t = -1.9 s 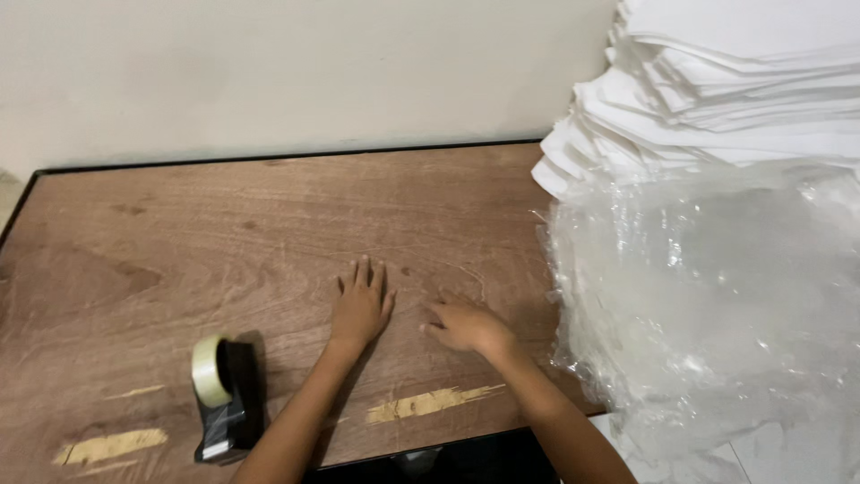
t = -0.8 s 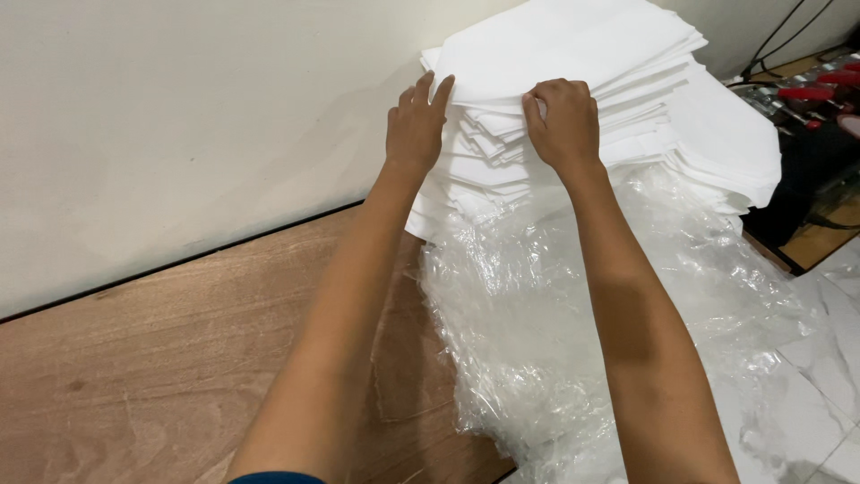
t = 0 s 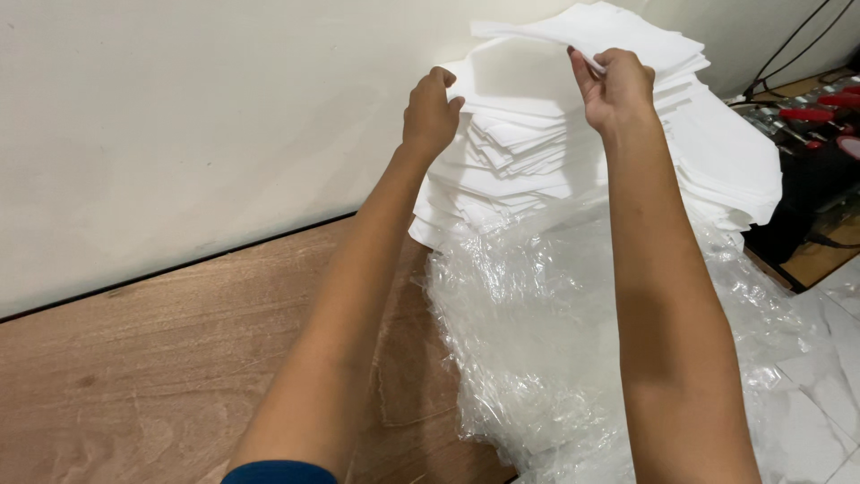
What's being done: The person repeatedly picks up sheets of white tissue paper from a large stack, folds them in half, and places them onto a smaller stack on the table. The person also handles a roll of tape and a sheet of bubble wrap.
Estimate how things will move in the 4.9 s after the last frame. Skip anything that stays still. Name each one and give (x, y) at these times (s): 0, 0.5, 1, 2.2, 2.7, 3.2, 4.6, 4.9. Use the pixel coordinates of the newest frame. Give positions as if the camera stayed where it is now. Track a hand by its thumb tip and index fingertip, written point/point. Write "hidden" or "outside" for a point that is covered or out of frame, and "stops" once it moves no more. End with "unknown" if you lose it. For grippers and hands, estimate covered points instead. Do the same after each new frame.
bunch of white fabric bags: (591, 34) (573, 48) (589, 48) (533, 107) (518, 134) (252, 312) (207, 438) (244, 425)
left hand: (456, 100)/(450, 84) (454, 120)/(474, 116) (513, 56)/(518, 47) (426, 42)/(457, 69) (413, 139)/(398, 87) (209, 369)/(175, 303) (179, 468)/(198, 431) (248, 458)/(210, 426)
right hand: (599, 59)/(609, 58) (576, 72)/(582, 71) (589, 66)/(605, 71) (632, 73)/(621, 32) (616, 105)/(643, 35) (371, 291)/(394, 234) (348, 383)/(361, 340) (352, 408)/(369, 371)

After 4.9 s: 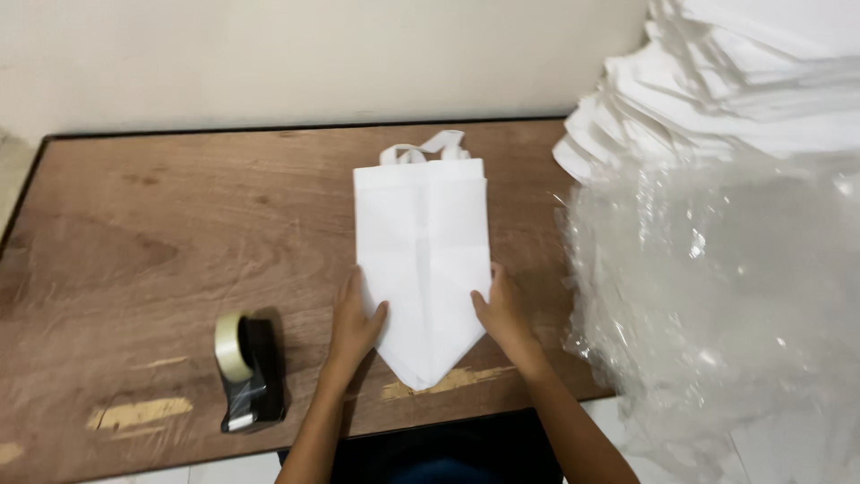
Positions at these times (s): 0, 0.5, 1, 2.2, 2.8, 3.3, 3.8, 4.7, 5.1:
bunch of white fabric bags: (422, 262) (438, 260) (547, 244) (547, 244) (547, 244) (547, 244) (547, 244) hidden hidden
bunch of white fabric bags: (786, 24) (786, 24) (786, 24) outside outside (604, 67) (489, 110) (442, 271) (436, 267)
left hand: (386, 297)/(358, 263) (409, 288)/(382, 258) (698, 92)/(710, 67) outside (590, 4)/(577, 2) outside outside (402, 191)/(388, 189) (374, 194)/(358, 183)
right hand: (473, 290)/(492, 265) (505, 308)/(523, 269) (825, 47)/(843, 39) outside outside (679, 87)/outside (583, 194)/(577, 134) (495, 293)/(510, 249) (482, 281)/(503, 263)

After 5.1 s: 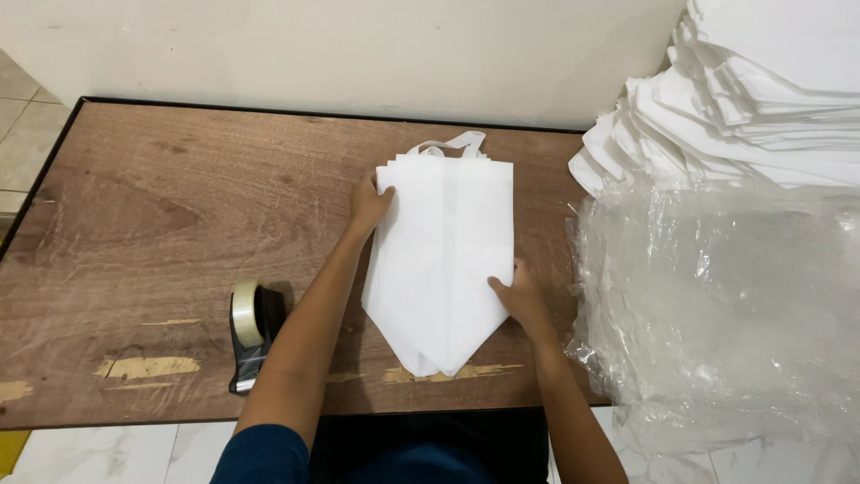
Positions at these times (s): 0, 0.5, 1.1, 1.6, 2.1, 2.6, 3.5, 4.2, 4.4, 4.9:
bunch of white fabric bags: (446, 258) (444, 259) (433, 271) (424, 273) stops
bunch of white fabric bags: (793, 40) (793, 40) (793, 40) (793, 40) (793, 40) (793, 40) outside outside (822, 120) (527, 256)
left hand: (392, 186)/(378, 175) (386, 182)/(384, 163) (388, 174)/(379, 155) (396, 198)/(381, 164) (436, 205)/(419, 174) (666, 119)/(685, 88) (768, 110)/(796, 110) (629, 2)/outside outside (391, 89)/(432, 62)
right hand: (489, 277)/(509, 263) (483, 259)/(502, 250) (481, 262)/(501, 235) (478, 258)/(504, 235) (665, 154)/(692, 136) (798, 128)/(795, 74) outside (818, 185)/outside (746, 225)/(798, 151) (596, 306)/(610, 231)

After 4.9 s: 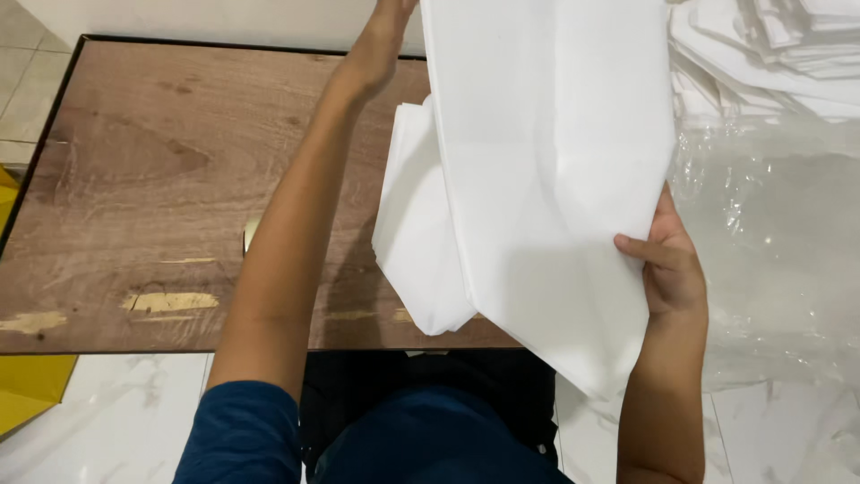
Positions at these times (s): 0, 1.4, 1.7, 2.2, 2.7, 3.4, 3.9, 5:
bunch of white fabric bags: (551, 161) (461, 224) (452, 226) (452, 228) (449, 220) (447, 239) (461, 231) (463, 232)
left hand: (406, 1)/outside (420, 227)/(374, 220) (410, 243)/(377, 229) (434, 350)/(436, 242) (452, 344)/(457, 280) (441, 117)/(431, 86) (419, 85)/(420, 98) (437, 98)/(424, 113)
right hand: (617, 239)/(634, 165) (503, 251)/(531, 235) (499, 242)/(519, 221) (514, 170)/(531, 150) (491, 122)/(519, 120) (486, 164)/(502, 156) (502, 145)/(519, 139) (491, 159)/(499, 134)

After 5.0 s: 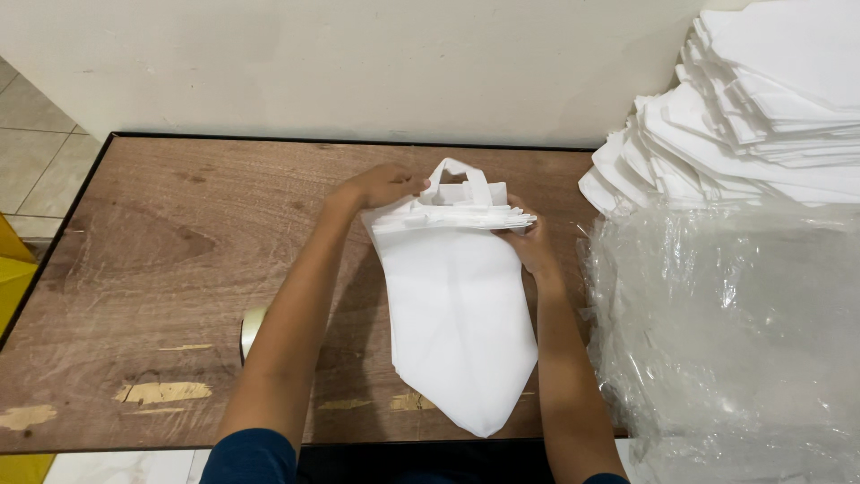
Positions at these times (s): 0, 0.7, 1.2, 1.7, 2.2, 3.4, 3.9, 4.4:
bunch of white fabric bags: (460, 312) (461, 311) (453, 290) (455, 291) (457, 280) (488, 295) stops
bunch of white fabric bags: (793, 54) (793, 54) (793, 54) hidden hidden outside outside outside
left hand: (432, 183)/(420, 194) (414, 195)/(410, 198) (421, 213)/(387, 206) (424, 260)/(387, 260) (421, 277)/(383, 252) (593, 174)/(597, 179) (696, 146)/(697, 114) (626, 196)/(598, 172)
right hand: (487, 235)/(494, 212) (495, 227)/(508, 214) (482, 215)/(517, 192) (496, 266)/(515, 252) (501, 271)/(526, 247) outside outside outside

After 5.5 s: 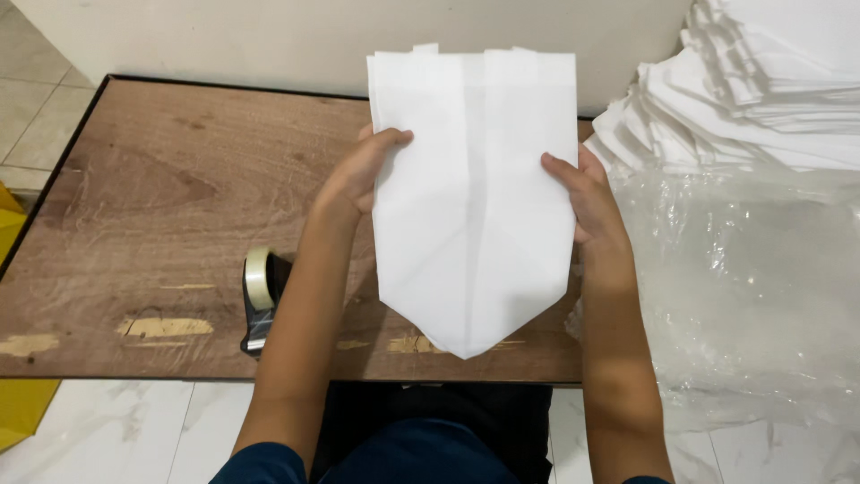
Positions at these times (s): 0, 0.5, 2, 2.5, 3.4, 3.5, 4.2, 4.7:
bunch of white fabric bags: (473, 195) (447, 239) (443, 221) (477, 219) (565, 163) stops
bunch of white fabric bags: (800, 34) (800, 34) (800, 34) (800, 34) (800, 34) (800, 34) (799, 73) outside
left hand: (419, 131)/(396, 124) (397, 206)/(383, 190) (405, 215)/(384, 189) (411, 213)/(393, 182) (744, 85)/(754, 63) (754, 93)/(765, 67) (810, 164)/(814, 113) outside
right hand: (543, 157)/(546, 139) (488, 219)/(510, 194) (491, 217)/(506, 199) (495, 218)/(503, 203) (817, 114)/(827, 65) (821, 100)/(820, 75) outside (832, 66)/outside

